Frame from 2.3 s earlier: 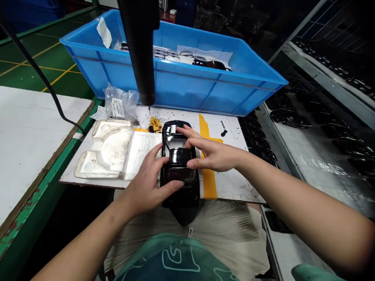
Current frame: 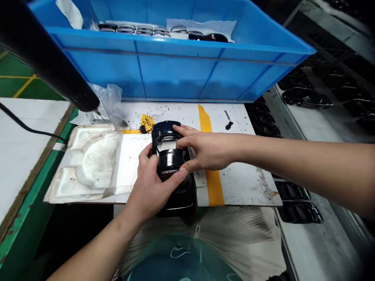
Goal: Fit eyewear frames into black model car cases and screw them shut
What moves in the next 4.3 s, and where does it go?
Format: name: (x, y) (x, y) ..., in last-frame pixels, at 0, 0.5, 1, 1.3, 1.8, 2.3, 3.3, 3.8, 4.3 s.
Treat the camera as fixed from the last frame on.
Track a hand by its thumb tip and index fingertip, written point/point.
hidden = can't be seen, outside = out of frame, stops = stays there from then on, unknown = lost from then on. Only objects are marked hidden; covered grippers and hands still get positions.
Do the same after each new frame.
black model car body: (173, 167) (173, 164) (171, 168) (169, 169) (166, 169) (170, 167) (164, 167) (154, 167) (167, 168)
left hand: (183, 171)/(169, 160) (178, 169)/(168, 161) (163, 162)/(167, 166) (161, 164)/(166, 169) (150, 159)/(161, 151) (163, 168)/(166, 166) (167, 216)/(154, 169) (129, 233)/(138, 173) (164, 213)/(152, 170)
right hand: (181, 171)/(180, 157) (176, 167)/(179, 159) (196, 177)/(201, 179) (183, 190)/(190, 198) (184, 189)/(197, 201) (182, 266)/(174, 194) (171, 253)/(176, 167) (137, 243)/(144, 174) (175, 246)/(190, 169)

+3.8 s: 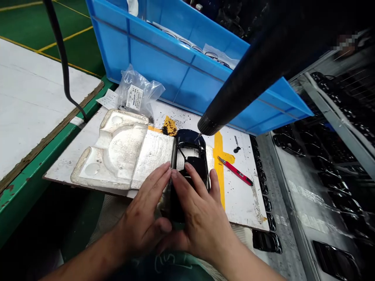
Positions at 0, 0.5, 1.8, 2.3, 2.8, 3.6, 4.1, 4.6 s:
black model car body: (189, 172) (195, 175) (200, 177) (201, 175) (201, 173) (207, 174) (207, 176) (202, 178)
left hand: (168, 231)/(171, 173) (188, 218)/(181, 174) (195, 226)/(187, 177) (200, 222)/(192, 173) (224, 229)/(215, 176) (216, 222)/(214, 176) (211, 213)/(207, 171) (204, 270)/(211, 213)
right hand: (158, 244)/(174, 175) (196, 253)/(216, 182) (233, 233)/(231, 189) (227, 234)/(227, 191) (226, 243)/(223, 194) (242, 262)/(227, 203) (242, 264)/(225, 205) (232, 258)/(225, 202)

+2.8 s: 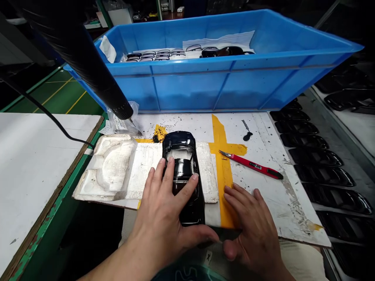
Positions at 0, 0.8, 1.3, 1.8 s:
left hand: (214, 238)/(197, 176) (211, 230)/(199, 176) (202, 219)/(187, 172) outside/(193, 219)
right hand: (222, 257)/(223, 195) outside/(228, 206) outside/(226, 208) (230, 277)/(226, 205)

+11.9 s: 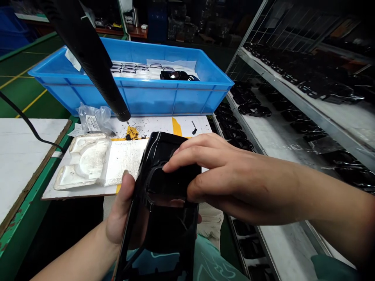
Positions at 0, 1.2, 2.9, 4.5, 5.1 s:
black model car body: (162, 207) (169, 213) (160, 198) (175, 199) (173, 198)
left hand: (128, 169)/(193, 199) (135, 168)/(199, 189) (144, 182)/(139, 163) (163, 191)/(160, 168) (163, 192)/(161, 170)
right hand: (203, 189)/(196, 206) (219, 242)/(192, 207) (170, 153)/(153, 150) unknown

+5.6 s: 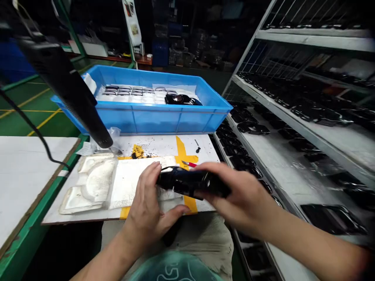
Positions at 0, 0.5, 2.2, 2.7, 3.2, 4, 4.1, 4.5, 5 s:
black model car body: (190, 183) (138, 171) hidden hidden (136, 189) stops
black plastic eyewear-like frame: hidden hidden hidden (157, 105) (154, 142) (167, 204) (167, 203) (169, 230) (166, 218)
red utility knife: (190, 164) (190, 164) (190, 164) (190, 164) (190, 164) (190, 164) (190, 164) (190, 164) (200, 166)
left hand: (183, 206)/(164, 169) (134, 191)/(138, 154) unknown
right hand: (202, 188)/(195, 171) (164, 162)/(170, 151) (138, 105)/(142, 105) (154, 101)/(156, 101) (168, 154)/(157, 149) (179, 208)/(160, 204) (171, 219)/(165, 210) (185, 218)/(180, 230) (200, 170)/(204, 168)

